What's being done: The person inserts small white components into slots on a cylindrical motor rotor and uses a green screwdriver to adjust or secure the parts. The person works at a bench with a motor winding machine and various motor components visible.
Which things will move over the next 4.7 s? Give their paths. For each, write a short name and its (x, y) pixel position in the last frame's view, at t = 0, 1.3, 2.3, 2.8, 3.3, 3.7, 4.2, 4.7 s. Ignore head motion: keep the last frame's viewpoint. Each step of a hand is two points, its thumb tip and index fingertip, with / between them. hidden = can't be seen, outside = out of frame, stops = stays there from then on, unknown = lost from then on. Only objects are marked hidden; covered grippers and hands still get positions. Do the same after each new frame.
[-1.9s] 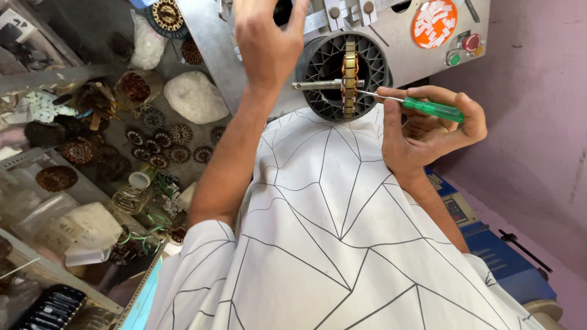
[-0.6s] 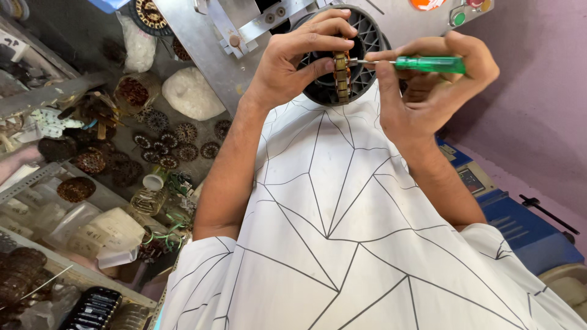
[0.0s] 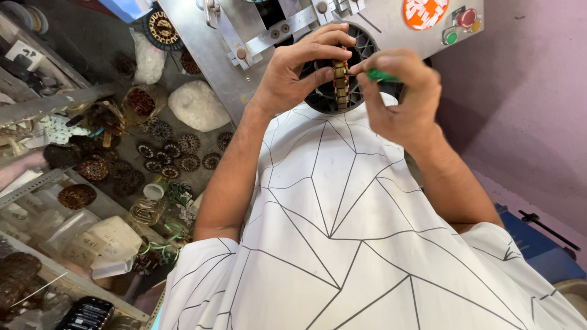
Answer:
green-handled screwdriver: (378, 74) (445, 19) (379, 111) (391, 108) (379, 107) (380, 102) (370, 106) (365, 103)
copper-wound rotor with steel shaft: (340, 79) (340, 75) (324, 67) (324, 67) (324, 67) (335, 86) stops
small white insulation piece: hidden hidden (348, 106) (349, 102) (346, 89) (347, 85) stops
left hand: (337, 77)/(346, 58) (336, 67)/(334, 54) (341, 105)/(344, 103) (343, 109)/(341, 98) (337, 93)/(334, 83) (326, 92)/(345, 59) (337, 93)/(344, 66) (336, 90)/(344, 65)
right hand: (367, 71)/(388, 57) (421, 18)/(431, 14) (353, 99)/(358, 95) (356, 101)/(359, 92) (352, 92)/(360, 84) (352, 87)/(357, 83) (352, 88)/(356, 85) (352, 88)/(352, 84)

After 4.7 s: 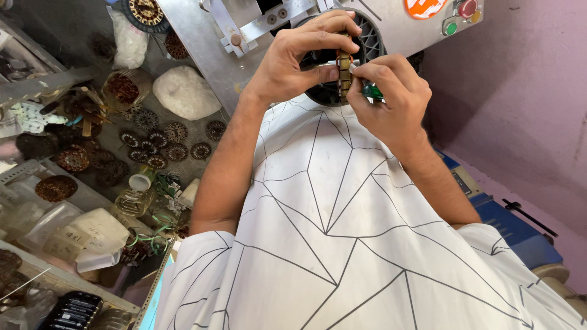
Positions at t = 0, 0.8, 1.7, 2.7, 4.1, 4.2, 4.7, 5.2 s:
green-handled screwdriver: (371, 90) (390, 60) (383, 51) (379, 43) (378, 107) (379, 106) (415, 67) (401, 32)
copper-wound rotor with steel shaft: (344, 72) (344, 79) (334, 79) (337, 86) (352, 72) (353, 72) (363, 70) (378, 66)
left hand: (341, 76)/(351, 50) (339, 76)/(352, 48) (329, 74)/(341, 49) (337, 78)/(346, 50) (336, 73)/(349, 40) (338, 74)/(349, 41) (340, 66)/(353, 35) (349, 65)/(359, 40)
right hand: (358, 75)/(359, 69) (357, 76)/(359, 64) (348, 73)/(350, 54) (349, 70)/(355, 59) (362, 92)/(400, 111) (364, 89)/(400, 111) (382, 63)/(436, 57) (373, 45)/(420, 9)

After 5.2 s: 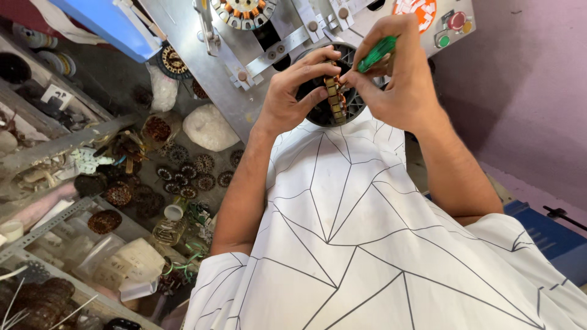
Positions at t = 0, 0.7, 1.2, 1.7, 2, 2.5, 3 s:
green-handled screwdriver: (370, 60) (421, 9) (404, 2) (397, 85) (392, 106) (375, 99) (371, 112)
copper-wound rotor with steel shaft: (334, 93) (348, 97) (322, 121) (295, 140) (295, 140) (295, 140) (304, 123)
small white insulation piece: hidden hidden hidden (357, 77) (352, 98) (345, 97) (338, 100)
left hand: (331, 93)/(336, 71) (326, 89)/(335, 63) (323, 91)/(330, 64) (346, 87)/(344, 73) (343, 102)/(342, 97) (336, 104)/(335, 99) (313, 109)/(325, 73)
right hand: (349, 73)/(380, 41) (413, 1)/outside (396, 4)/outside (371, 73)/(375, 65) (357, 97)/(360, 86) (351, 97)/(356, 88) (344, 103)/(347, 97)

